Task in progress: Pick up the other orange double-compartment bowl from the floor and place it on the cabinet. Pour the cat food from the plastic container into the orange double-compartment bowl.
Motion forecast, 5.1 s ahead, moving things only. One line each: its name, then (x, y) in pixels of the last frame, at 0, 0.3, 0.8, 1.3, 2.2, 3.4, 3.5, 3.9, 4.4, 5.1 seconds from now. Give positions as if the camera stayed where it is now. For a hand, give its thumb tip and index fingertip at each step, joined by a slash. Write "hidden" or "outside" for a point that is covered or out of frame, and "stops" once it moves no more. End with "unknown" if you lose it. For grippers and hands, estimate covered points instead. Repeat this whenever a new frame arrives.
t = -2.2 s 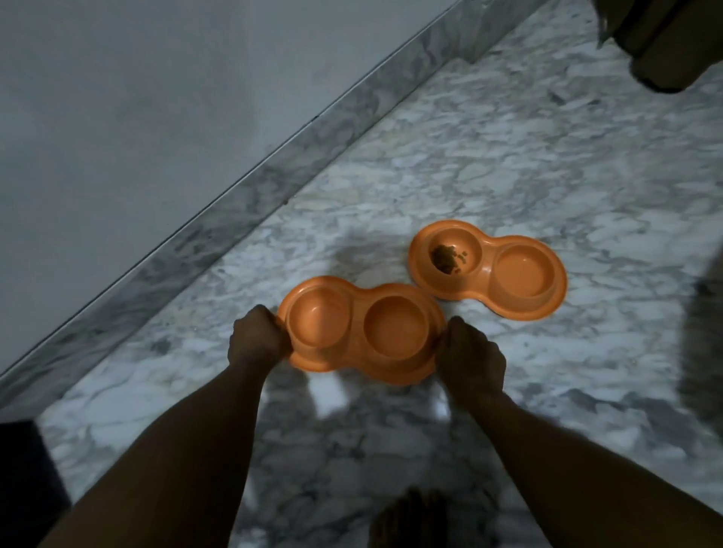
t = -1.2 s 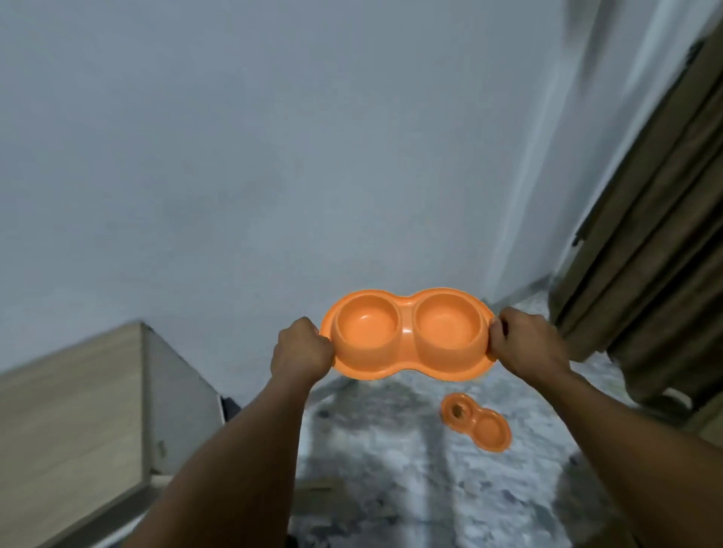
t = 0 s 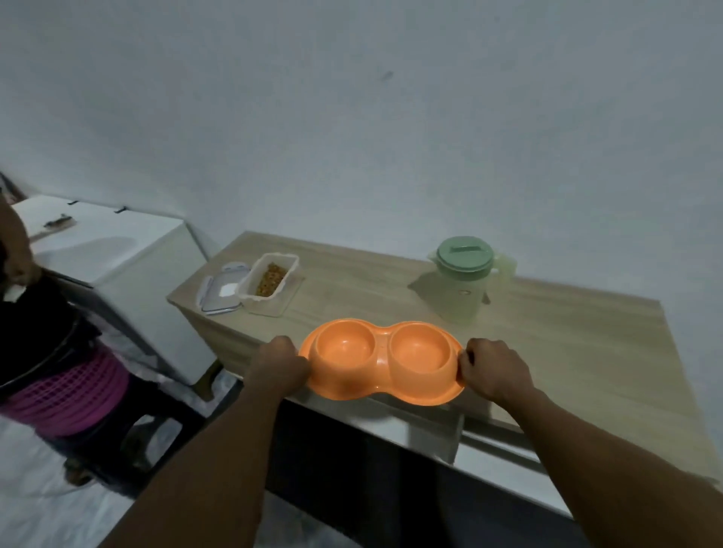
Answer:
orange double-compartment pet bowl: (382, 360) (365, 337) stops
clear plastic cat food container: (269, 282) (269, 282) (269, 282) (269, 282) (271, 281) (353, 277) (364, 278) (367, 280) (340, 283) (330, 282)
left hand: (301, 361)/(295, 358) (294, 324)/(289, 326) (299, 311)/(298, 311) (297, 304)/(293, 307) (242, 277)/(245, 281) (317, 276)/(318, 286) (310, 279)/(315, 286) (293, 325)/(302, 325) (284, 334)/(305, 310) (287, 331)/(304, 303)
right hand: (463, 354)/(472, 370) (426, 325)/(434, 339) (415, 327)/(414, 337) (409, 318)/(417, 331) (279, 285)/(286, 293) (372, 271)/(387, 286) (377, 262)/(397, 278) (378, 260)/(398, 269) (340, 262)/(361, 259) (316, 257)/(353, 252)

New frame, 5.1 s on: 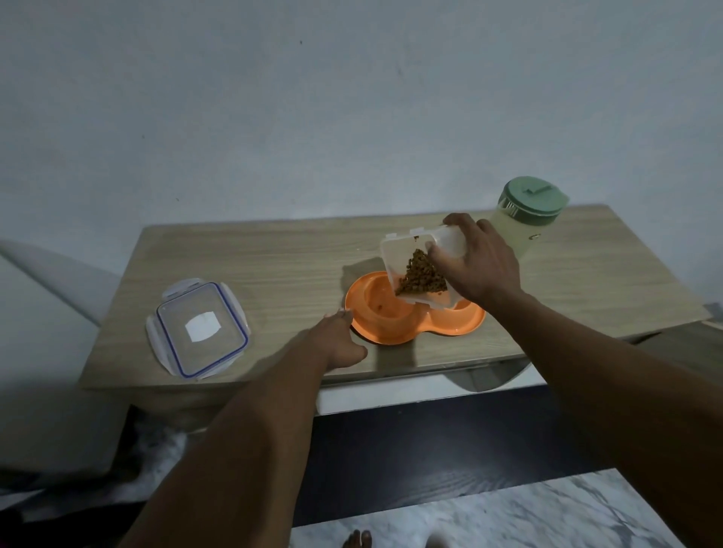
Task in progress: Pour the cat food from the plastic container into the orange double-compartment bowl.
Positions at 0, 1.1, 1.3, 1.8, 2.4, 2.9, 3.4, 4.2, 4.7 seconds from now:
clear plastic cat food container: (425, 268) (423, 269) (420, 268) (422, 269) (422, 269) (424, 269) (436, 261) (287, 283) (295, 298)
left hand: (362, 349)/(350, 304) (360, 351)/(350, 305) (359, 351)/(351, 305) (358, 351)/(352, 305) (360, 350)/(350, 304) (359, 351)/(349, 305) (368, 313)/(364, 303) (257, 275)/(256, 295) (265, 303)/(261, 285)
right hand: (428, 240)/(447, 222) (424, 246)/(444, 222) (419, 248)/(440, 221) (420, 248)/(443, 223) (424, 249)/(445, 225) (429, 244)/(449, 226) (482, 246)/(474, 252) (321, 285)/(327, 313) (326, 306)/(330, 326)

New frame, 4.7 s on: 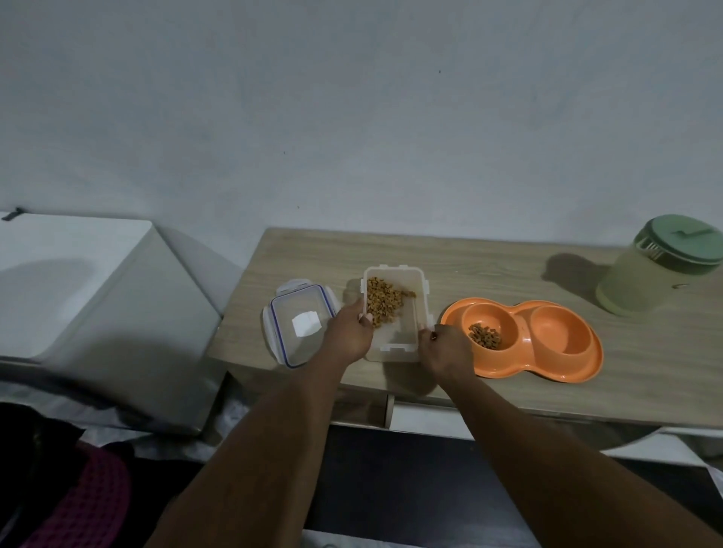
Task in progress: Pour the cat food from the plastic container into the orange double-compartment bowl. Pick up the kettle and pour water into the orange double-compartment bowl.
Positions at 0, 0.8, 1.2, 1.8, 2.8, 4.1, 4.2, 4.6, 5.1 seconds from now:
green lidded water pitcher: (659, 266) (659, 266) (659, 266) (665, 264) (666, 260) (656, 266) (660, 264) (682, 247) (672, 256)
left hand: (368, 313)/(365, 295) (407, 295)/(398, 268) (545, 337)/(526, 288) (563, 367)/(529, 317) stops
right hand: (425, 325)/(425, 345) (478, 299)/(476, 319) (632, 303)/(619, 319) outside/(690, 256) (711, 221)/(680, 234) (633, 259)/(644, 249) (636, 256)/(647, 245) (661, 237)/(672, 224) (654, 246)/(662, 236)

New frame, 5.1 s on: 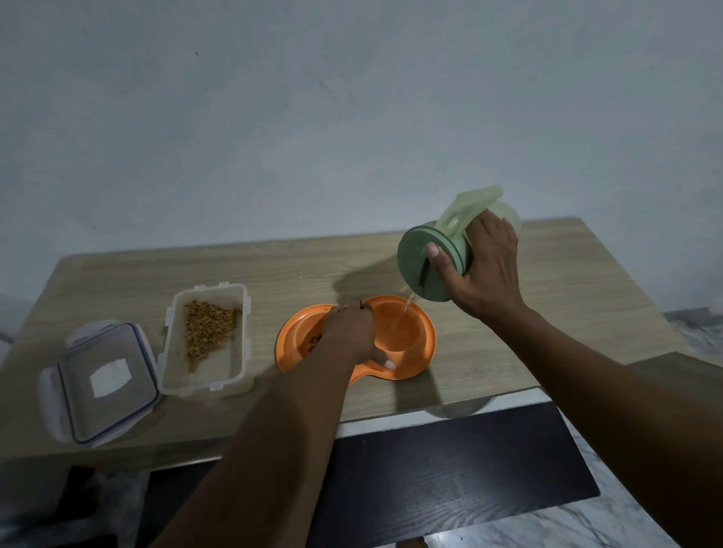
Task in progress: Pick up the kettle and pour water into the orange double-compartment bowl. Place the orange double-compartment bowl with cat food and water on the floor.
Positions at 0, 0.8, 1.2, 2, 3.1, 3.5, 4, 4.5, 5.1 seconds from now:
orange double-compartment pet bowl: (356, 340) (356, 340) (356, 340) (356, 340) (360, 339) (394, 337) (622, 406) outside outside
green lidded water pitcher: (455, 247) (475, 243) (471, 257) (468, 263) (468, 263) (468, 263) (468, 263) (468, 263) hidden
left hand: (395, 367)/(366, 314) (395, 367)/(366, 311) (393, 367)/(366, 309) (346, 316)/(314, 295) (278, 361)/(271, 353) (311, 352)/(298, 341) (503, 397)/(488, 376) outside outside
right hand: (434, 242)/(450, 227) (509, 203)/(490, 212) (504, 218)/(486, 228) (478, 305)/(474, 315) (439, 329)/(442, 337) (486, 334)/(490, 347) outside outside outside

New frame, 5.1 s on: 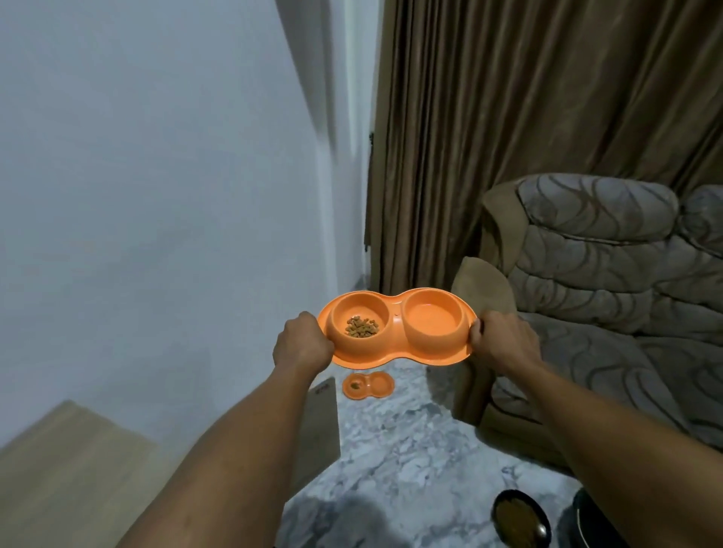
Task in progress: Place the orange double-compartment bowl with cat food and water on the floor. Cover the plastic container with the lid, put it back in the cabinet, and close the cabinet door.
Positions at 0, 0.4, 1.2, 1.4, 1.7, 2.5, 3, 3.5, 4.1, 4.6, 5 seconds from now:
orange double-compartment pet bowl: (396, 327) (396, 292) (391, 320) (388, 348) (381, 382) (375, 412) (375, 410) (376, 407) (376, 407) hidden hidden
left hand: (317, 341)/(315, 335) (338, 301)/(334, 295) (353, 327)/(352, 326) (355, 353)/(353, 354) (350, 388)/(350, 388) (347, 418)/(345, 418) (349, 411)/(343, 409) (371, 361)/(364, 354) (295, 315)/(275, 300) outside unknown
right hand: (477, 318)/(484, 336) (454, 287)/(460, 302) (428, 318)/(433, 324) (421, 346)/(426, 352) (409, 380)/(413, 385) (401, 409)/(405, 414) (402, 404)/(406, 407) (395, 356)/(394, 347) (310, 297)/(299, 284) outside unknown

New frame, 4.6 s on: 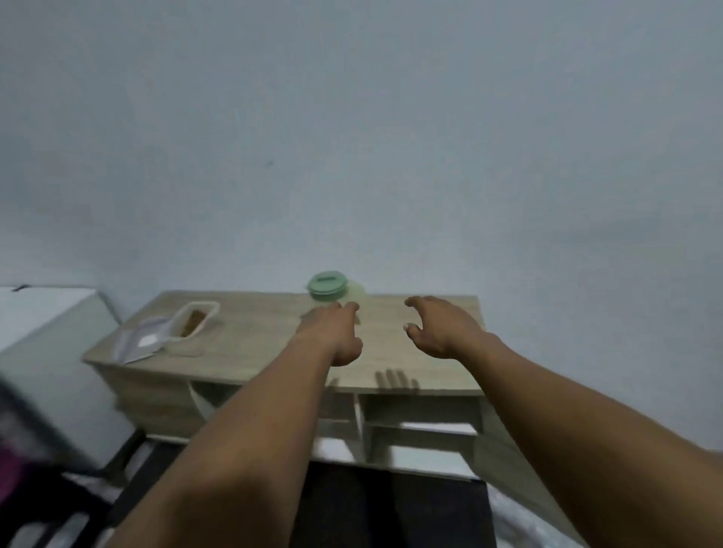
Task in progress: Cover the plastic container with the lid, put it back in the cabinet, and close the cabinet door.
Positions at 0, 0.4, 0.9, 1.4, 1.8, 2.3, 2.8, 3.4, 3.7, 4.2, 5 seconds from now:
clear container lid with blue seal: (142, 340) (142, 340) (142, 340) (142, 340) (142, 335) (138, 327) (145, 295) (195, 324) (204, 327) stops
left hand: (356, 337)/(355, 301) (176, 365)/(177, 328) (135, 339)/(134, 320) (106, 354)/(113, 334) (112, 361)/(125, 342) (110, 349)/(124, 334) (133, 271)/(126, 278) (180, 297)/(182, 302) (185, 308)/(190, 307) (186, 303)/(195, 303) (187, 305)/(203, 319)
right hand: (407, 322)/(408, 298) (226, 336)/(231, 311) (185, 318)/(190, 305) (143, 332)/(147, 323) (137, 355)/(147, 345) (135, 337)/(135, 335) (147, 255)/(152, 258) (202, 299)/(217, 304) (210, 303)/(228, 303) stops

